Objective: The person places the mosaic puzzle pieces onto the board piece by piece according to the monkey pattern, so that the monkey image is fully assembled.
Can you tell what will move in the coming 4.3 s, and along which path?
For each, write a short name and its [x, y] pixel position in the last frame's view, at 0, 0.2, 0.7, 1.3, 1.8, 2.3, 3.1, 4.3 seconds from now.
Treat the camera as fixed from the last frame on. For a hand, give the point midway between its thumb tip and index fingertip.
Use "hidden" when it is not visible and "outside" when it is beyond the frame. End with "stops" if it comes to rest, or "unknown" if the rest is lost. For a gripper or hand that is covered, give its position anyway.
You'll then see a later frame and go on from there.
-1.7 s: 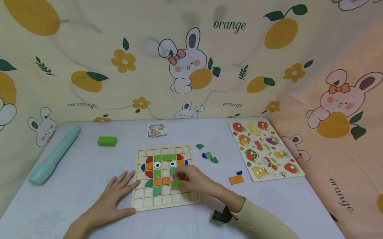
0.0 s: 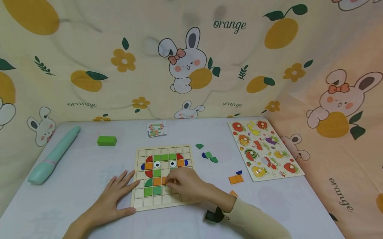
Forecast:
orange square tile: [233, 180] [233, 180] [233, 180] [227, 173] [222, 172] [177, 182] [165, 189] [166, 189]
right hand: [170, 185] [187, 181] [229, 173] [227, 179] [221, 175] [177, 180] [166, 189] [203, 146]

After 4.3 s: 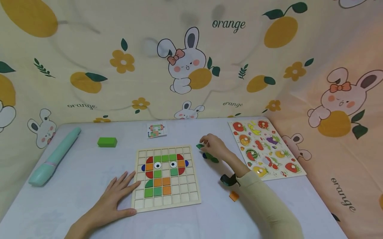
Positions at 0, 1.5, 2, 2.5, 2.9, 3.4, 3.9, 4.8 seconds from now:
dark green quarter-circle tile: [200, 146] [175, 190] stops
right hand: [204, 146] [177, 188] [175, 186] [175, 188] [175, 188] [183, 176] [211, 152] [209, 153]

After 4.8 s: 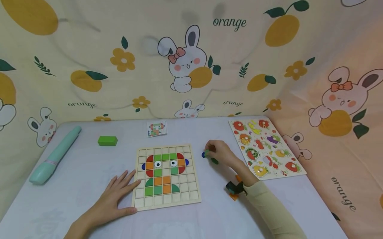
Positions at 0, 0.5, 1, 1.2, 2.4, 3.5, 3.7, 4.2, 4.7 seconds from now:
mint green square tile: [208, 153] [168, 184] [157, 200] stops
orange square tile: [235, 197] [235, 197] [235, 197] [235, 197] hidden [229, 194] [228, 193] [226, 192] [213, 190]
right hand: [209, 152] [172, 181] [160, 199] [159, 200] [201, 192] [229, 197] [229, 197] [227, 196] [212, 194]

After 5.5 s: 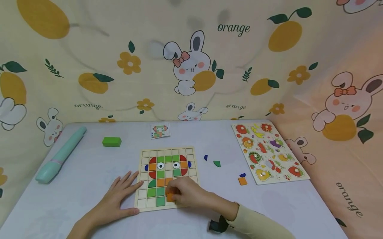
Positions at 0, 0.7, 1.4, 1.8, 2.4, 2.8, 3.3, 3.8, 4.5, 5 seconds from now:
right hand: [172, 196] [171, 199] [236, 176] [244, 182] [245, 184] [246, 184] [245, 184] [247, 181] [246, 186] [243, 183]

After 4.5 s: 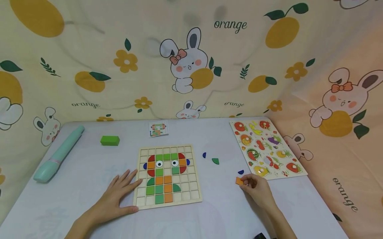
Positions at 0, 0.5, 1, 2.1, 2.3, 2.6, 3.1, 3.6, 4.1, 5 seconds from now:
orange square tile: [239, 181] [239, 180] [239, 182] [160, 193] [150, 195] [148, 199] stops
right hand: [244, 183] [242, 180] [243, 181] [161, 193] [150, 196] [148, 197] [149, 198] [150, 202] [151, 201] [218, 161]

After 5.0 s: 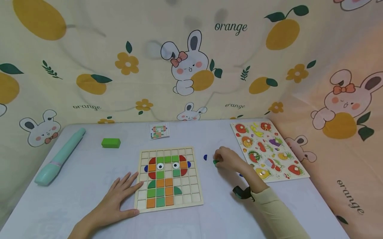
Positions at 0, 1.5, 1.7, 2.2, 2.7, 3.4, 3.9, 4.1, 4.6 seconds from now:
dark green quarter-circle tile: [216, 162] [140, 202] stops
right hand: [219, 163] [141, 201] [142, 202] [141, 206] [178, 172] [243, 172] [244, 175] stops

